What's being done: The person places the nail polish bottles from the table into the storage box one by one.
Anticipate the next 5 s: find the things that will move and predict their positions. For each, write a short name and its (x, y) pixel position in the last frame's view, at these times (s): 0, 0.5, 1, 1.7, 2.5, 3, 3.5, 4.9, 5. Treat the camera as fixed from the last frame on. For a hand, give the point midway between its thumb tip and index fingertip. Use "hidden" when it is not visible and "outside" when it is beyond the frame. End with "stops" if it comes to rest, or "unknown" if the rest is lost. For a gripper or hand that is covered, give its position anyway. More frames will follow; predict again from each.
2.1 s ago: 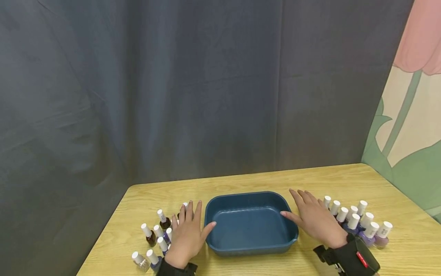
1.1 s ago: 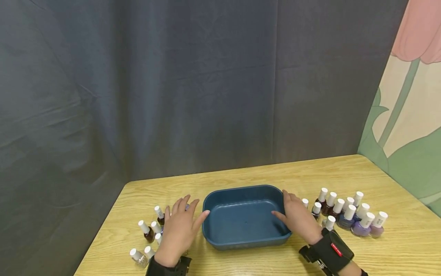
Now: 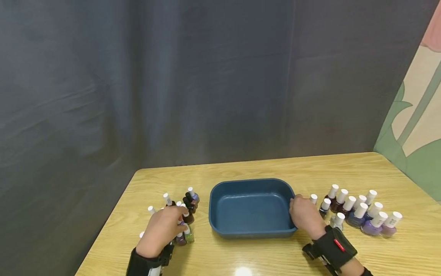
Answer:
green nail polish bottle: (188, 234) (188, 235) (189, 235) (217, 214) (222, 223) stops
left hand: (193, 224) (193, 230) (194, 232) (217, 213) (228, 221) (225, 221) (228, 219) (187, 230) (187, 230)

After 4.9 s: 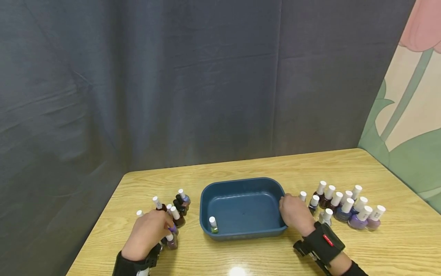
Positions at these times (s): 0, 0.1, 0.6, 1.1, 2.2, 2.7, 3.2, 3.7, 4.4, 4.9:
mauve nail polish bottle: (172, 242) (172, 242) (172, 242) (176, 237) (214, 199) (226, 212) (222, 223) stops
left hand: (178, 233) (178, 233) (177, 235) (181, 233) (215, 193) (231, 204) (230, 215) (228, 218) (228, 220) (229, 223)

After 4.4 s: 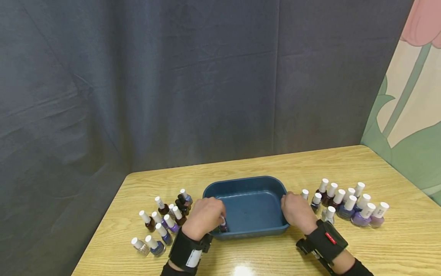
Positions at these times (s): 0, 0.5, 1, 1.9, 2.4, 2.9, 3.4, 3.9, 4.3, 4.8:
clear glitter nail polish bottle: (141, 246) (141, 246) (141, 246) (141, 246) (141, 246) (141, 245) (142, 244) (127, 229) (154, 208) (222, 207)
left hand: (229, 219) (231, 222) (226, 212) (159, 229) (142, 232) (141, 241) (139, 240) (128, 229) (156, 204) (226, 205)

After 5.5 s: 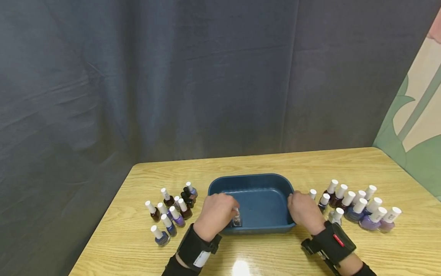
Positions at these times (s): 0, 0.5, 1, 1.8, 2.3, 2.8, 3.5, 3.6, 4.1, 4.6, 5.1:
dark red nail polish bottle: (185, 209) (185, 209) (185, 209) (185, 209) (185, 209) (185, 209) (185, 209) (185, 209) (186, 209) (187, 204) (198, 192)
left hand: (244, 211) (242, 213) (242, 216) (243, 216) (241, 211) (213, 199) (182, 203) (186, 203) (188, 204) (188, 200) (197, 186)

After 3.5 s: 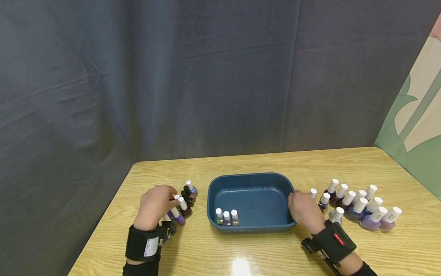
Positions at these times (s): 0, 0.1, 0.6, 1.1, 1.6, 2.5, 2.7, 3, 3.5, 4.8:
dark red nail polish bottle: (185, 207) (185, 207) (186, 207) (187, 203) (198, 191) (220, 198) (219, 201) stops
left hand: (183, 202) (186, 202) (188, 203) (188, 199) (197, 185) (224, 192) (224, 196) (224, 196) (223, 198) (179, 207)

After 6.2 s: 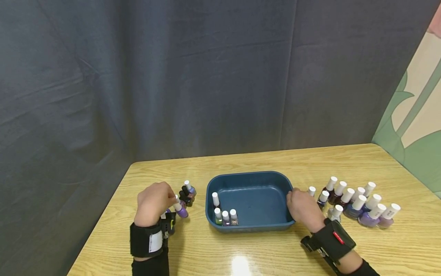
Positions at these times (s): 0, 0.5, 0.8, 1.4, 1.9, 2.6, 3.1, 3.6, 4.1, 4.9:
bright purple nail polish bottle: (181, 209) (187, 195) (196, 185) (223, 187) (226, 199) (224, 203) stops
left hand: (181, 205) (187, 187) (196, 175) (228, 177) (234, 188) (230, 194) (231, 196) (228, 193) (195, 192) (172, 219)

